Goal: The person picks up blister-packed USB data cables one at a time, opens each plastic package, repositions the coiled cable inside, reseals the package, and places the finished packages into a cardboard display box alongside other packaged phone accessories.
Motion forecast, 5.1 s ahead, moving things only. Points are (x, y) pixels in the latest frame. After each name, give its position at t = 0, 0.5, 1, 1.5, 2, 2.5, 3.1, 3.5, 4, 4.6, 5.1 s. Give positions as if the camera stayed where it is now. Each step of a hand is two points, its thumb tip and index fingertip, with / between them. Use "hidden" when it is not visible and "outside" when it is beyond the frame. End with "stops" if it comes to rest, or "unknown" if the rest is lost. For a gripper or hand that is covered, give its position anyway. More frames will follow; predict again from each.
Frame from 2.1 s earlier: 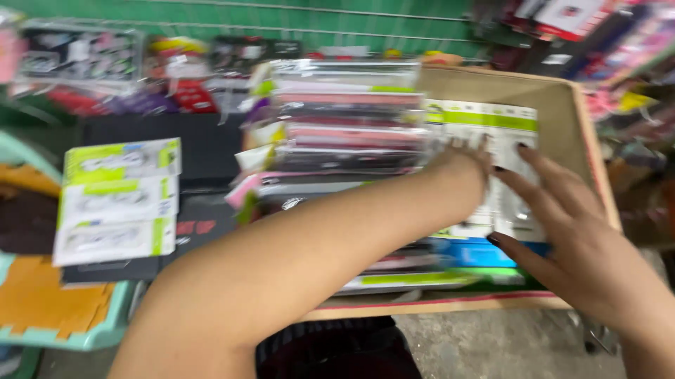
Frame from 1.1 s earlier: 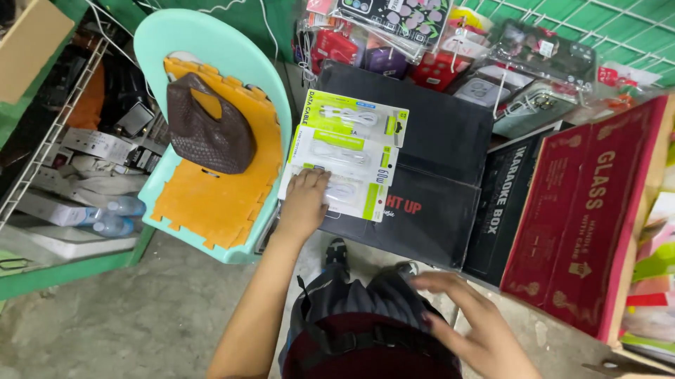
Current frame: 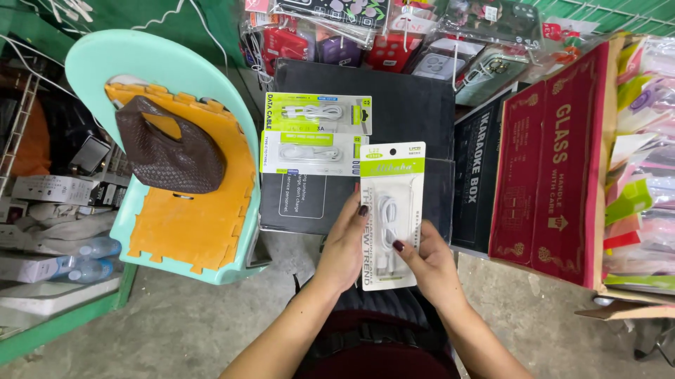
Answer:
white and green Alibaba backing card: (390, 216) (381, 206) (383, 213) (389, 224) (391, 235) (388, 239) (340, 248) (387, 224) (362, 210) (358, 205) (358, 211)
clear rectangular plastic blister: (389, 228) (380, 216) (394, 199) (407, 188) (414, 200) (419, 194) (476, 157) (373, 235) (368, 220) (359, 210) (359, 215)
coiled white USB cable: (387, 226) (379, 206) (395, 194) (410, 192) (411, 203) (417, 199) (470, 164) (367, 218) (371, 202) (388, 198) (408, 220)
left hand: (364, 211)/(375, 191) (360, 202)/(363, 178) (366, 208)/(367, 179) (373, 215)/(376, 190) (379, 215)/(386, 191) (379, 216)/(389, 189) (339, 217)/(340, 173) (364, 200)/(375, 196) (363, 203)/(350, 189) (371, 208)/(352, 189) (366, 212)/(354, 195)
right hand: (398, 242)/(397, 224) (375, 259)/(422, 183) (375, 253)/(403, 183) (398, 232)/(441, 156) (431, 176)/(424, 162) (440, 165)/(431, 158) (492, 170)/(514, 149) (395, 274)/(377, 264) (424, 262)/(384, 215) (388, 226)/(397, 182) (410, 232)/(406, 207)

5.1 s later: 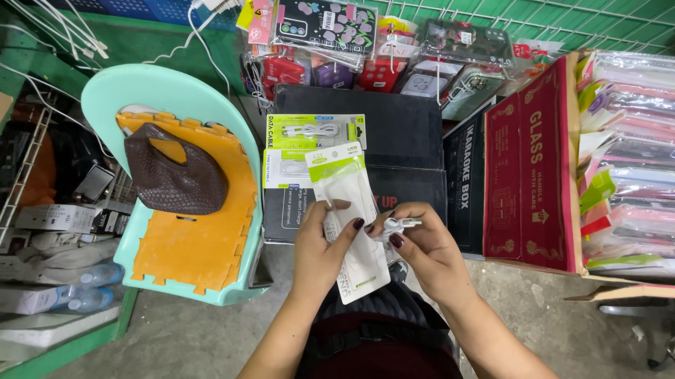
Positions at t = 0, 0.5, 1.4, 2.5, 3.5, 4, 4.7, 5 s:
white and green Alibaba backing card: (349, 222) (351, 225) (351, 238) (340, 268) (331, 281) (341, 274) (328, 281) (340, 263)
clear rectangular plastic blister: (350, 226) (354, 228) (366, 237) (443, 187) (421, 198) (429, 190) (421, 204) (425, 202)
coiled white USB cable: (394, 228) (390, 240) (373, 245) (457, 175) (435, 177) (444, 171) (435, 188) (441, 186)
left hand: (356, 223)/(344, 208) (361, 226)/(347, 209) (350, 215)/(346, 208) (351, 246)/(352, 192) (344, 263)/(351, 205) (353, 250)/(359, 193) (350, 261)/(373, 208) (351, 243)/(372, 196)
right hand: (397, 238)/(392, 216) (387, 247)/(388, 231) (384, 274)/(379, 250) (487, 172)/(472, 158) (455, 172)/(438, 159) (464, 168)/(448, 154) (460, 184)/(440, 171) (464, 181)/(449, 166)

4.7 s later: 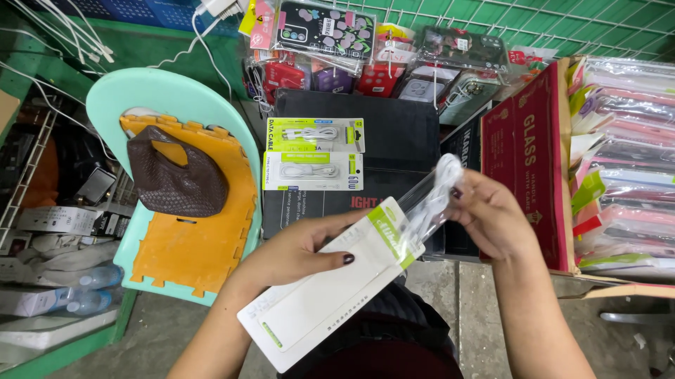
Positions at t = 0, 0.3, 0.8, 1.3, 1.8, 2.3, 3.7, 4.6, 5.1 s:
white and green Alibaba backing card: (330, 285) (342, 268) (347, 273) (366, 216) (325, 218) (328, 197) (388, 220) (393, 225) (393, 228)
clear rectangular plastic blister: (422, 211) (425, 209) (419, 218) (427, 199) (402, 207) (383, 230) (387, 262) (397, 259) (404, 260)
coiled white USB cable: (436, 195) (441, 193) (438, 202) (452, 190) (415, 207) (372, 225) (384, 267) (396, 270) (406, 269)
left hand: (352, 266)/(375, 213) (353, 247)/(374, 202) (355, 238)/(378, 208) (236, 213)/(333, 183) (369, 254)/(321, 173) (330, 194)/(340, 160) (363, 192)/(386, 194) (393, 225)/(380, 192) (404, 233)/(384, 198)
right hand: (460, 191)/(440, 178) (463, 189)/(449, 174) (457, 200)/(443, 184) (477, 194)/(468, 176) (447, 211)/(448, 189) (411, 274)/(417, 225) (417, 231)/(402, 209) (417, 223)/(405, 219) (416, 223)/(404, 221)

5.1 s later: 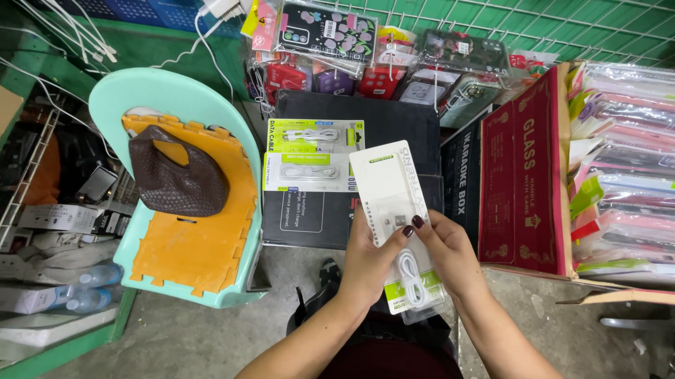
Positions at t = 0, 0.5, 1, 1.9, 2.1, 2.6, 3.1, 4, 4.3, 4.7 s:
white and green Alibaba backing card: (395, 227) (390, 220) (384, 209) (383, 202) (375, 196) (371, 209) (383, 212) (390, 190) (388, 182) (400, 197)
clear rectangular plastic blister: (406, 260) (395, 247) (387, 226) (383, 196) (376, 190) (376, 207) (387, 207) (387, 181) (387, 172) (399, 187)
coiled white USB cable: (408, 268) (398, 257) (389, 240) (384, 197) (376, 195) (377, 217) (386, 216) (387, 192) (385, 187) (396, 200)
left hand: (407, 233)/(387, 198) (401, 233)/(380, 195) (394, 225)/(381, 203) (400, 234)/(381, 203) (382, 236)/(369, 197) (331, 200)/(394, 193) (347, 203)/(404, 203) (399, 226)/(376, 172) (401, 244)/(354, 167) (396, 254)/(370, 175)
right hand: (418, 223)/(406, 221) (410, 234)/(404, 216) (407, 244)/(399, 226) (398, 247)/(399, 229) (402, 255)/(406, 218) (386, 268)/(406, 229) (384, 265)/(396, 225) (430, 248)/(420, 234) stops

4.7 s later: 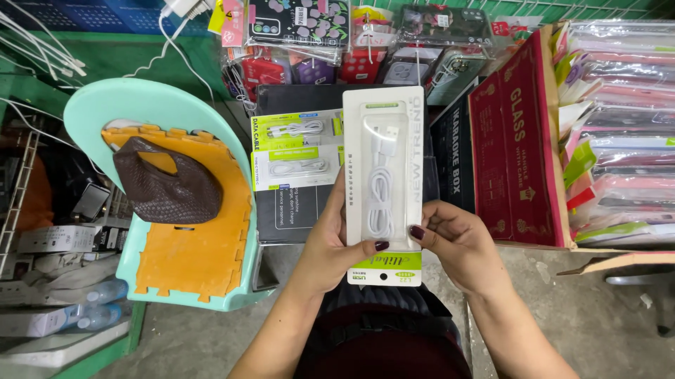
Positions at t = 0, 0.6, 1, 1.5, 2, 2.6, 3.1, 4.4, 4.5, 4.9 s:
white and green Alibaba backing card: (384, 186) (360, 186) (367, 197) (365, 190) (453, 197) outside outside outside outside (673, 115)
clear rectangular plastic blister: (382, 176) (370, 189) (376, 197) (364, 188) (438, 186) outside outside outside outside (673, 120)
coiled white USB cable: (381, 189) (377, 199) (383, 208) (367, 199) (441, 190) outside outside outside outside (673, 117)
left hand: (382, 246)/(351, 167) (337, 211)/(370, 171) (340, 200)/(400, 185) (378, 209)/(384, 181) (383, 149)/(357, 94) outside outside outside/(650, 119) outside/(631, 123) outside
right hand: (415, 232)/(413, 222) (376, 248)/(405, 194) (376, 238)/(404, 192) (407, 227)/(419, 173) (592, 250)/(605, 186) outside outside outside outside outside

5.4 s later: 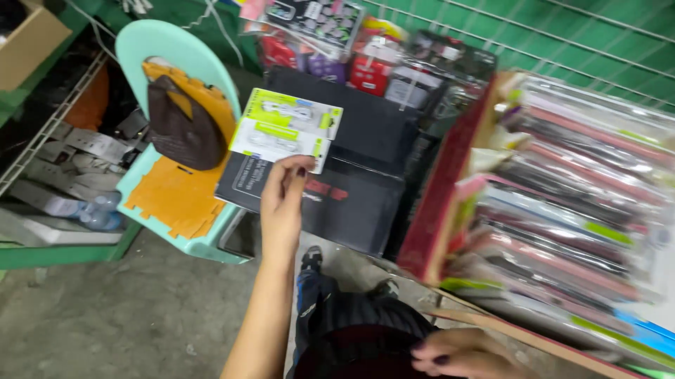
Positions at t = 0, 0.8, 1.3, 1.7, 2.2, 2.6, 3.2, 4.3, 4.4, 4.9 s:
white and lime 60W backing card: (280, 144) (315, 200) (328, 212) (335, 212) (329, 232) (286, 221) (304, 177) stops
clear rounded plastic blister: (275, 145) (319, 200) (332, 216) (345, 205) (367, 200) (409, 187) (342, 192) (331, 203) (335, 198) (337, 171)
coiled white 60W cable: (275, 145) (319, 200) (332, 216) (345, 205) (368, 202) (412, 186) (343, 190) (330, 209) (326, 209) (322, 193)
left hand: (307, 179)/(311, 173) (298, 213)/(296, 193) (321, 218)/(323, 207) (332, 216)/(348, 213) (326, 232)/(339, 232) (288, 228)/(295, 216) (323, 187)/(343, 185) (304, 209)/(318, 209) (312, 212)/(323, 209) (315, 200)/(321, 195)
right hand: (462, 372)/(444, 348) (322, 243)/(326, 226) (312, 237)/(334, 198) (333, 218)/(343, 190) (369, 189)/(390, 174) (426, 182)/(427, 179) (337, 218)/(334, 202) (343, 226)/(345, 207) (342, 225)/(342, 205) (334, 218)/(339, 195)

